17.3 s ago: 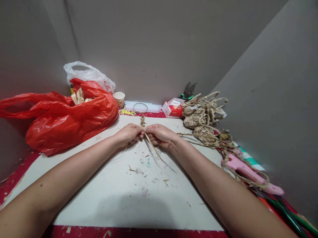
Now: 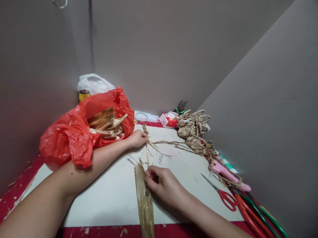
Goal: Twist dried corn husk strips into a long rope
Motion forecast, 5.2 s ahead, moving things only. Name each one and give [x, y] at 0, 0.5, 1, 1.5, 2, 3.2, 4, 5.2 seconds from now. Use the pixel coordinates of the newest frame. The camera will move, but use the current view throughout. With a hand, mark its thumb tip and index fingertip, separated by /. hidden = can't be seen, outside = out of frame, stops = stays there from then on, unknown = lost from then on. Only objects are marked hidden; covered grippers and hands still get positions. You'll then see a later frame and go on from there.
wide dried corn husk: [145, 200] [145, 175] [145, 170] [144, 169] [145, 167] [150, 173] [148, 173] [142, 173]
left hand: [140, 136]/[141, 139] [144, 130]/[144, 135] [146, 132]/[145, 137] [150, 137]/[149, 140] stops
right hand: [149, 177]/[151, 181] [146, 150]/[150, 152] [150, 148]/[152, 149] [145, 144]/[150, 151] [145, 143]/[148, 145] [149, 148]/[152, 152] [148, 146]/[150, 151] [165, 155]/[167, 154]

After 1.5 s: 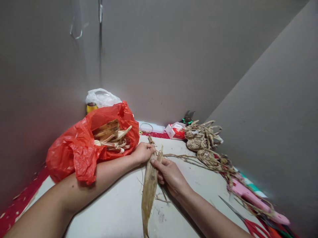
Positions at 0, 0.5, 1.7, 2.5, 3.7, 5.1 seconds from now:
wide dried corn husk: [150, 186] [151, 184] [156, 191] [154, 192] [148, 191] [99, 146]
left hand: [155, 149]/[155, 153] [154, 148]/[155, 152] [155, 147]/[155, 152] [155, 148]/[155, 153] [155, 149]/[155, 152] [130, 152]/[131, 156]
right hand: [150, 158]/[155, 166] [151, 156]/[154, 159] [155, 164]/[158, 167] [154, 160]/[156, 166] [172, 172]/[175, 170] [161, 136]/[161, 139]

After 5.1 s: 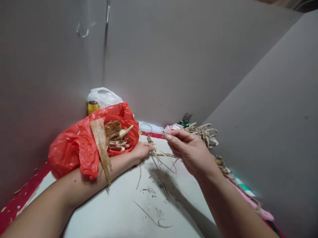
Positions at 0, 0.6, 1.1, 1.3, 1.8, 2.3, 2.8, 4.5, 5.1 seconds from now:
left hand: [135, 150]/[135, 154] [161, 147]/[158, 149] [159, 147]/[158, 150] [158, 147]/[157, 149] [159, 148]/[158, 151] [159, 149]/[160, 151] [158, 147]/[159, 147] [161, 159]/[162, 157] [158, 148]/[157, 154]
right hand: [165, 136]/[164, 138] [161, 145]/[162, 146] [159, 148]/[160, 150] [160, 148]/[160, 147] [161, 152]/[162, 159] [156, 154]/[153, 158] [160, 142]/[160, 149] [157, 151]/[163, 156] [158, 151]/[159, 153]

